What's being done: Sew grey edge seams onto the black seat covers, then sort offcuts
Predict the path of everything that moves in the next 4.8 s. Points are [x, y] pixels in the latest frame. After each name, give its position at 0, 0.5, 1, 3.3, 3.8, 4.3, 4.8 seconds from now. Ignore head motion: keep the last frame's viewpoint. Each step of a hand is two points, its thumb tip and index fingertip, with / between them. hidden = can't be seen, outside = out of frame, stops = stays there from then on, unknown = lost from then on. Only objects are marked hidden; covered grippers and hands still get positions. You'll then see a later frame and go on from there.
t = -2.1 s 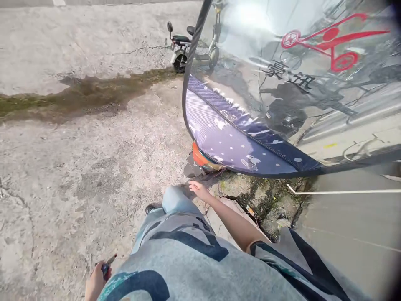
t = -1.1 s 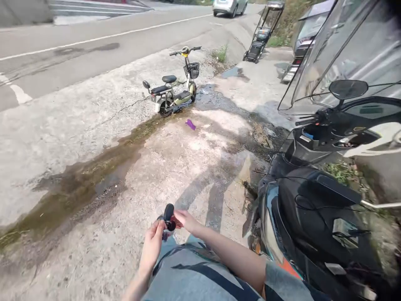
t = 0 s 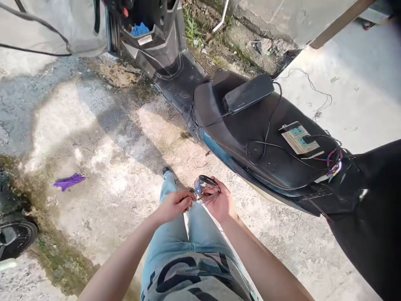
bunch of keys with black fob: [203, 187] [181, 127] [187, 76] outside outside [171, 0] [171, 0]
left hand: [192, 197]/[195, 200] [166, 123]/[169, 126] [180, 70]/[173, 81] unknown
right hand: [213, 178]/[213, 181] [193, 127]/[195, 128] [196, 70]/[194, 73] outside outside [192, 33]/[184, 36] [277, 129]/[305, 127]

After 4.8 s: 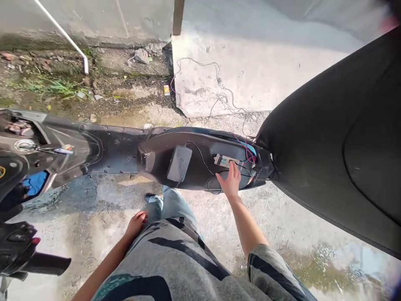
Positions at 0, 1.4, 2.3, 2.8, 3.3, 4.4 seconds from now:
black battery charger with cable: [180, 163] [180, 163] [169, 162] [126, 178] [69, 273] [97, 209]
worn white power strip: [227, 161] [226, 164] [187, 181] hidden hidden hidden
red and blue twisted extension cord: [249, 152] [232, 144] [186, 154] [128, 162] [72, 216] [122, 194]
left hand: [145, 214]/[147, 213] [184, 189]/[183, 196] [170, 170]/[177, 172] [117, 197]/[118, 197] outside [92, 219]/[104, 227]
right hand: [217, 174]/[228, 163] [235, 154]/[234, 154] [176, 176]/[176, 176] [136, 225]/[135, 218] [137, 173]/[137, 173] [134, 164]/[137, 162]

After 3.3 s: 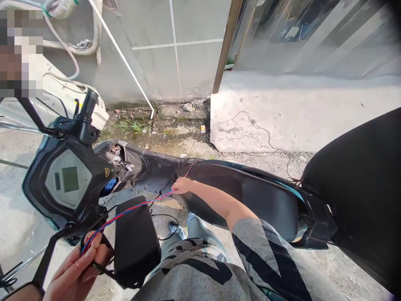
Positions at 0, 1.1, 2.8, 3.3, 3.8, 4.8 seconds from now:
black battery charger with cable: [137, 240] [139, 212] [153, 208] [152, 197] [141, 195] [133, 262]
red and blue twisted extension cord: [128, 212] [150, 205] [160, 194] [162, 184] [138, 192] [168, 230]
left hand: [94, 248]/[92, 259] [135, 221]/[140, 232] [153, 217]/[157, 227] [150, 210]/[154, 218] [147, 205]/[143, 206] outside
right hand: [174, 191]/[174, 191] [169, 185]/[172, 184] [169, 177]/[171, 179] [161, 159]/[163, 162] [129, 188]/[133, 197] [181, 173]/[183, 175]

